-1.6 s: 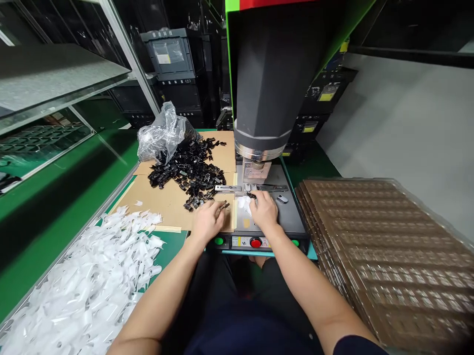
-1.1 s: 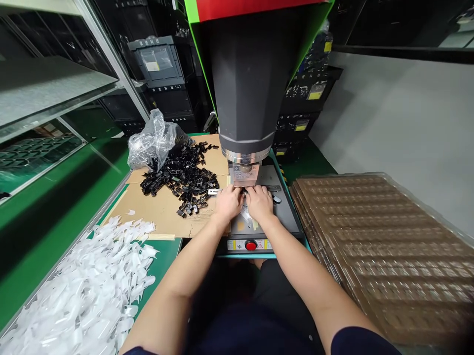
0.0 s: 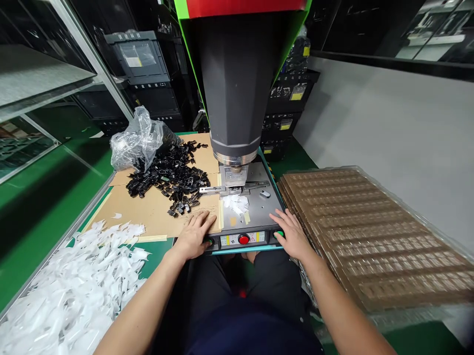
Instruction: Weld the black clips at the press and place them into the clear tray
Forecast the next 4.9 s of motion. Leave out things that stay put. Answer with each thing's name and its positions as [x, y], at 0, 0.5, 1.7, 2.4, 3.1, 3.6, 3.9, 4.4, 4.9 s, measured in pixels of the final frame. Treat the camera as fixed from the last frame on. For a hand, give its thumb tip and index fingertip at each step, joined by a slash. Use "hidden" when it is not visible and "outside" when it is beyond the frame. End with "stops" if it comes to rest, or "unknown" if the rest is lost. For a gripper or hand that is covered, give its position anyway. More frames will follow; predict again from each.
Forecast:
black clip: hidden hidden [230, 185] [235, 210] [229, 213] [232, 213] [237, 214] [306, 172] [295, 175]
black clip: hidden hidden [239, 184] [242, 210] [242, 211] [243, 212] [240, 217] [312, 175] [309, 174]
left hand: [208, 242]/[215, 217] [218, 230]/[215, 217] [236, 185]/[234, 183] [238, 217]/[234, 209] [229, 213]/[231, 208] [231, 214]/[232, 207] [233, 215]/[230, 211] [198, 210]/[196, 210] [197, 211]/[196, 211]
right hand: [278, 231]/[269, 215] [260, 193]/[261, 190] [239, 186]/[240, 178] [239, 216]/[240, 204] [244, 210]/[241, 202] [243, 215]/[242, 206] [235, 222]/[233, 214] [306, 176]/[309, 174] [296, 178]/[299, 176]

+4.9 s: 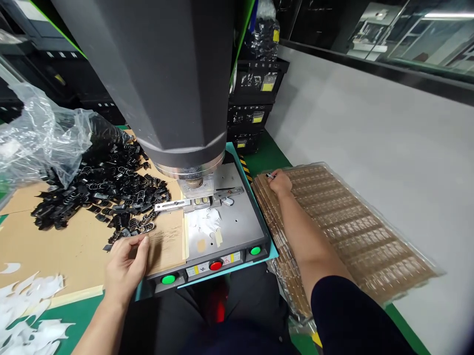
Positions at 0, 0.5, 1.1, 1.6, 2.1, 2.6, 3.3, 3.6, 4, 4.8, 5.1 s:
black clip: [282, 174] [280, 172] [274, 177] stops
black clip: hidden hidden hidden hidden hidden hidden hidden hidden hidden [144, 228] [171, 223]
left hand: [148, 240]/[147, 239] [147, 240]/[146, 239] [148, 240]/[148, 239] [192, 242]/[195, 232] [203, 234]/[203, 232] [200, 236]/[205, 231] [186, 221]/[196, 214] [195, 208]/[201, 203] [196, 217]/[197, 206] [121, 251]/[121, 248] [120, 252]/[120, 251]
right hand: [270, 178]/[273, 176] [280, 177]/[283, 170] [274, 176]/[278, 172] [232, 209]/[230, 206] [214, 232]/[212, 227] [223, 229]/[219, 231] [215, 205]/[209, 202] [207, 205]/[199, 197] [207, 209]/[198, 197] [153, 231]/[145, 230] [177, 226]/[170, 223]

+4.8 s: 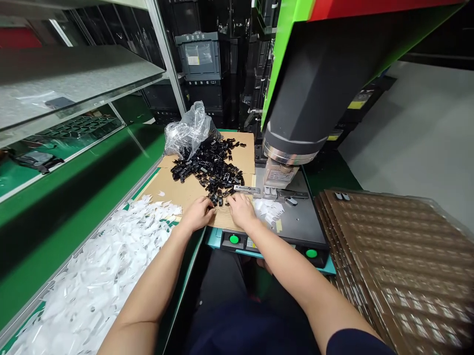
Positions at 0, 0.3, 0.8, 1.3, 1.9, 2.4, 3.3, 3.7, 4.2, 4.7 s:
black clip: hidden [215, 203] hidden hidden [264, 194] [271, 195] hidden hidden hidden [271, 194]
black clip: [227, 201] [250, 203] [278, 194] [275, 193] [276, 194] [277, 196] hidden hidden hidden [276, 195]
left hand: [214, 209]/[213, 208] [212, 211]/[213, 210] [246, 220]/[251, 219] [245, 220]/[249, 212] [261, 198]/[262, 195] [270, 202]/[269, 192] [250, 238]/[254, 220] [278, 243]/[281, 227] [277, 235]/[278, 215] [268, 216]/[267, 202]
right hand: [232, 205]/[227, 203] [253, 207]/[248, 203] [280, 198]/[275, 192] [279, 201]/[273, 192] [280, 205]/[274, 192] [280, 204]/[275, 190] [302, 239]/[300, 221] [282, 224]/[278, 208] [284, 226]/[277, 210] [287, 216]/[283, 202]

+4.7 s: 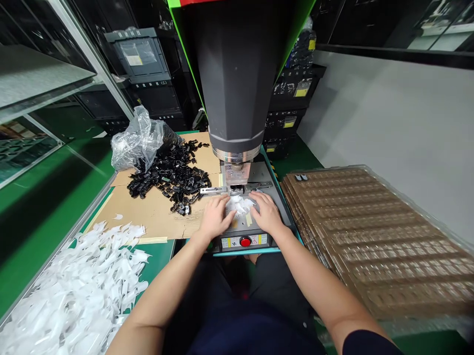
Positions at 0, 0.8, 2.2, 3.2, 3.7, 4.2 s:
black clip: [234, 188] [233, 197] [233, 219] [316, 168] [313, 177] [310, 177]
black clip: [240, 188] [248, 196] [248, 219] [321, 173] [317, 176] [326, 174]
left hand: [235, 211]/[232, 197] [236, 201]/[233, 195] [233, 221]/[235, 210] [209, 222]/[207, 217] [203, 220]/[200, 218] [202, 218]/[199, 220]
right hand: [252, 206]/[247, 194] [246, 200]/[246, 192] [251, 217]/[246, 209] [314, 175]/[313, 169] [312, 179]/[317, 176] [324, 179]/[329, 172]

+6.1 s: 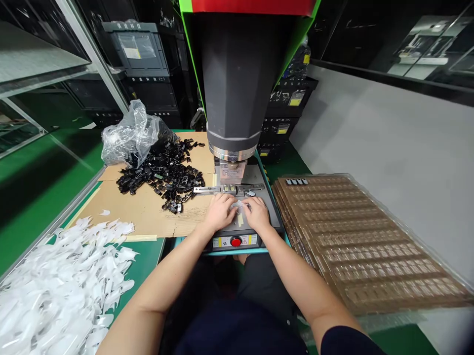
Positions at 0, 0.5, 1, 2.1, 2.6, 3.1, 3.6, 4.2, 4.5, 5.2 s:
black clip: hidden hidden hidden [171, 207] [175, 207] [189, 206] [227, 188] stops
black clip: hidden hidden hidden hidden [183, 210] [223, 197] [232, 187] stops
left hand: [236, 208]/[238, 202] [239, 205]/[238, 206] [225, 194]/[228, 193] [167, 212]/[171, 203] [177, 211]/[177, 210] [187, 209]/[191, 205] [228, 191]/[228, 188] [200, 240]/[207, 217] [199, 241]/[205, 218] [225, 214]/[223, 206]
right hand: [244, 204]/[242, 205] [244, 208]/[244, 209] [238, 192]/[232, 188] [197, 204]/[186, 198] [188, 210]/[186, 209] [226, 199]/[220, 195] [233, 192]/[232, 185] [270, 230]/[266, 212] [272, 234]/[265, 217] [238, 211]/[240, 195]

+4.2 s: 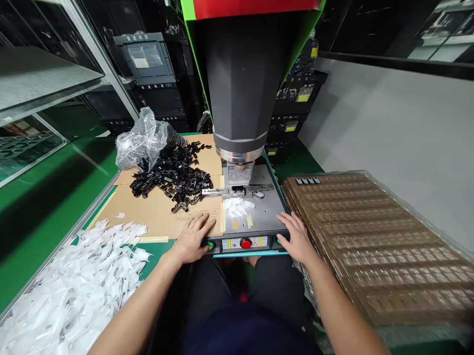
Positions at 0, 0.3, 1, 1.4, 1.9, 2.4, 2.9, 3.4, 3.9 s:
black clip: [235, 189] [235, 189] [235, 189] [235, 189] [235, 189] [233, 189] [238, 215] [238, 219] [233, 219]
black clip: [241, 189] [241, 189] [241, 189] [241, 189] [241, 189] [244, 188] [244, 215] [246, 219] [250, 219]
left hand: [209, 243]/[215, 219] [208, 243]/[214, 221] [234, 216]/[231, 209] [236, 219]/[229, 203] [235, 212]/[229, 198] [238, 190]/[238, 187] [241, 222]/[238, 212] [242, 227]/[239, 216] [233, 219]/[234, 213]
right hand: [281, 232]/[276, 214] [283, 237]/[275, 219] [246, 213]/[248, 197] [245, 218]/[244, 202] [247, 205]/[247, 191] [241, 188]/[241, 186] [241, 221]/[243, 211] [244, 225]/[246, 215] [251, 219]/[248, 208]

